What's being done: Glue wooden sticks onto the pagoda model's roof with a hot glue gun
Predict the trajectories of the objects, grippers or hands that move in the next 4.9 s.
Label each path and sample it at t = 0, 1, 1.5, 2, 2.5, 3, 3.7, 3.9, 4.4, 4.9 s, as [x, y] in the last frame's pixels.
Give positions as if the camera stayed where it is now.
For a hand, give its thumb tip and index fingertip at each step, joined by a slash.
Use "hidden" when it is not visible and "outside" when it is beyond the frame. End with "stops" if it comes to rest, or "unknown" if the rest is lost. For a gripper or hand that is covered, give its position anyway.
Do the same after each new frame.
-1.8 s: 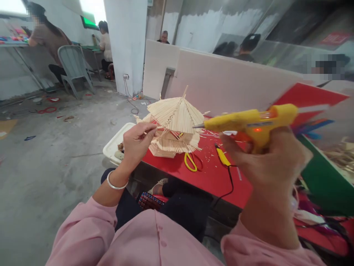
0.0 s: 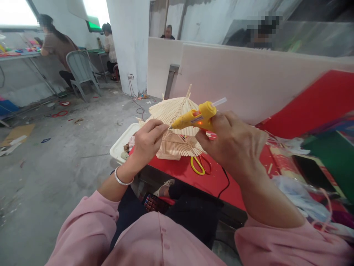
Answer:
yellow hot glue gun: [198, 118] [201, 119] [199, 151] [219, 159] [240, 168] stops
short wooden stick: [168, 128] [169, 129] [164, 129] [158, 127] [159, 126] [165, 132] [166, 131] stops
left hand: [163, 129]/[170, 129] [165, 131]/[168, 122] [162, 129]/[163, 127] [154, 129]/[155, 128] [157, 130]/[158, 127] [160, 132]/[163, 127] [163, 131]/[166, 128] stops
right hand: [203, 127]/[208, 115] [204, 128]/[209, 114] [195, 150]/[201, 147] unknown

